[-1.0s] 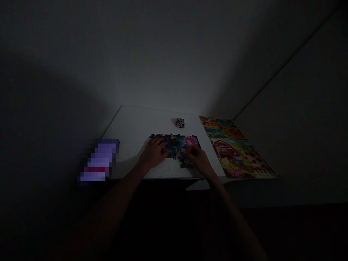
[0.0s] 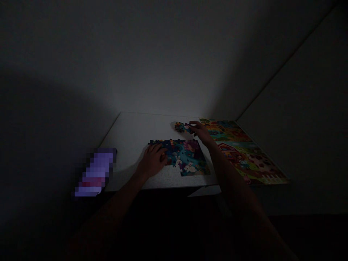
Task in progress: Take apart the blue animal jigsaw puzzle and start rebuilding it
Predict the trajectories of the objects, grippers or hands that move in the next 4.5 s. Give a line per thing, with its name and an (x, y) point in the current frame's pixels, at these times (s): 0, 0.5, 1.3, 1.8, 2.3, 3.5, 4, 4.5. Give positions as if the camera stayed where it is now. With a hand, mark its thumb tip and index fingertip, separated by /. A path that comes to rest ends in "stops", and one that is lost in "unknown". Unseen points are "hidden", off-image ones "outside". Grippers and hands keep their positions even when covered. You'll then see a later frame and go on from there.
teal and pink jigsaw piece: (188, 127) (183, 122) (180, 123) stops
left hand: (166, 156)/(167, 150) (166, 156)/(167, 150) (166, 156)/(167, 150) (165, 156)/(167, 150) (166, 156)/(167, 150) (166, 155)/(167, 149) (168, 156)/(168, 152) (186, 173)/(186, 161)
right hand: (190, 127)/(189, 123) (185, 121)/(184, 119) (182, 122)/(181, 121) (181, 122)/(181, 120) (182, 122)/(181, 121) (186, 123)/(184, 122) (190, 132)/(187, 131) (190, 132)/(187, 130)

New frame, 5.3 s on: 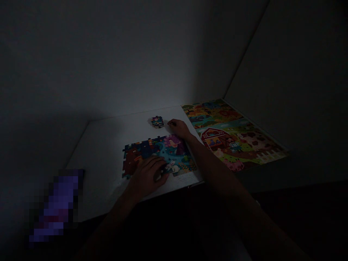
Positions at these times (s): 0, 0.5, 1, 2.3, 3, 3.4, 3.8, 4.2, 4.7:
dark blue jigsaw edge piece: (164, 172) (162, 161) (158, 157) (145, 142) (145, 120) (156, 118) stops
left hand: (166, 173)/(167, 164) (161, 163)/(161, 162) (158, 159)/(157, 159) (151, 140)/(149, 141) (147, 123)/(149, 118) (160, 122)/(155, 113) (160, 123)/(158, 116) (161, 121)/(159, 115) (155, 132)/(152, 124)

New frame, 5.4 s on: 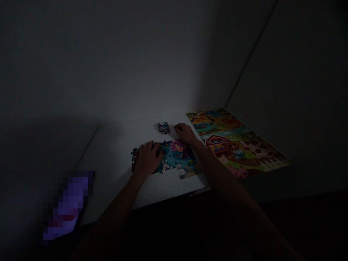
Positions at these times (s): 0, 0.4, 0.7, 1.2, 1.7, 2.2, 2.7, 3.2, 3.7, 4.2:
white rabbit jigsaw piece: (184, 173) (184, 173) (184, 173) (183, 172) (183, 172) (189, 170) (190, 170) (185, 171) (182, 173) (177, 149)
right hand: (175, 129)/(173, 128) (175, 154)/(177, 150) (180, 175)/(189, 164) (181, 175)/(187, 168) (181, 174)/(184, 173) (187, 170)/(187, 173) (189, 165)/(188, 169) (185, 172)/(186, 168) (181, 173)/(184, 175) (179, 149)/(186, 147)

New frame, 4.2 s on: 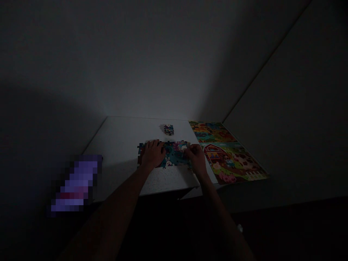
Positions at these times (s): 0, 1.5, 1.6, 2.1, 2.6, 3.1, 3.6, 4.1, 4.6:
blue animal jigsaw puzzle: (167, 154) (167, 154) (167, 154) (167, 154) (167, 154) (167, 154) (167, 154) (163, 154) (153, 156)
white rabbit jigsaw piece: (184, 148) (169, 127) stops
green jigsaw corner piece: (194, 170) (194, 170) (194, 170) (194, 170) (194, 170) (194, 170) (194, 170) (192, 170) (181, 171)
left hand: (163, 149)/(164, 144) (164, 149)/(164, 144) (164, 149)/(164, 144) (164, 149)/(164, 143) (164, 149)/(166, 145) (155, 142)/(159, 139) (166, 147)/(169, 146) (192, 176)/(190, 163) (183, 176)/(181, 165)
right hand: (186, 149)/(190, 148) (171, 127)/(170, 126) (171, 127)/(171, 125) (185, 145)/(183, 144) (184, 145)/(183, 143) (184, 145)/(183, 143) (184, 145)/(183, 143) (184, 145)/(183, 144) (188, 144)/(185, 141)

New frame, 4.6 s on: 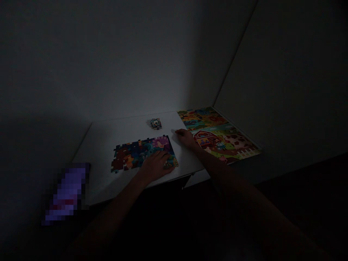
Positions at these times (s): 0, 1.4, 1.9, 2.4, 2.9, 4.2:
green jigsaw corner piece: (172, 163) (163, 151) (154, 121) (157, 120) (158, 121) (152, 122)
left hand: (173, 167)/(171, 157) (166, 150)/(167, 149) (155, 121)/(157, 120) (156, 120)/(158, 119) (156, 123)/(159, 120) (146, 159)/(145, 150)
right hand: (178, 135)/(174, 132) (178, 135)/(175, 133) (178, 136)/(175, 133) (178, 136)/(175, 133) (177, 136)/(175, 134) (163, 156)/(172, 152)

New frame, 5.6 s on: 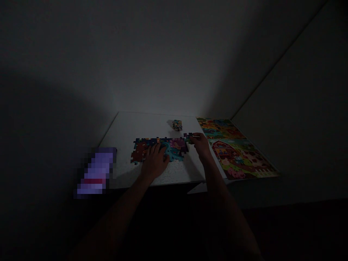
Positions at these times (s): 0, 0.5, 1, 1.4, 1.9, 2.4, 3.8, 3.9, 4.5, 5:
dark teal jigsaw edge piece: (190, 137) (183, 119) (178, 122) stops
purple jigsaw edge piece: (183, 144) (183, 144) (183, 144) (183, 144) (183, 144) (183, 144) (183, 144) (183, 143) (183, 139) (182, 137)
left hand: (167, 156)/(166, 148) (167, 156)/(166, 148) (167, 156)/(166, 148) (167, 156)/(166, 148) (167, 156)/(166, 148) (168, 156)/(169, 151) (185, 150)/(182, 147) (185, 149)/(182, 146) (185, 138)/(182, 141) (185, 137)/(183, 138)
right hand: (190, 137)/(193, 136) (182, 120)/(185, 118) (179, 121)/(181, 119) (179, 121)/(181, 119) (188, 134)/(186, 133) (194, 136)/(193, 136) stops

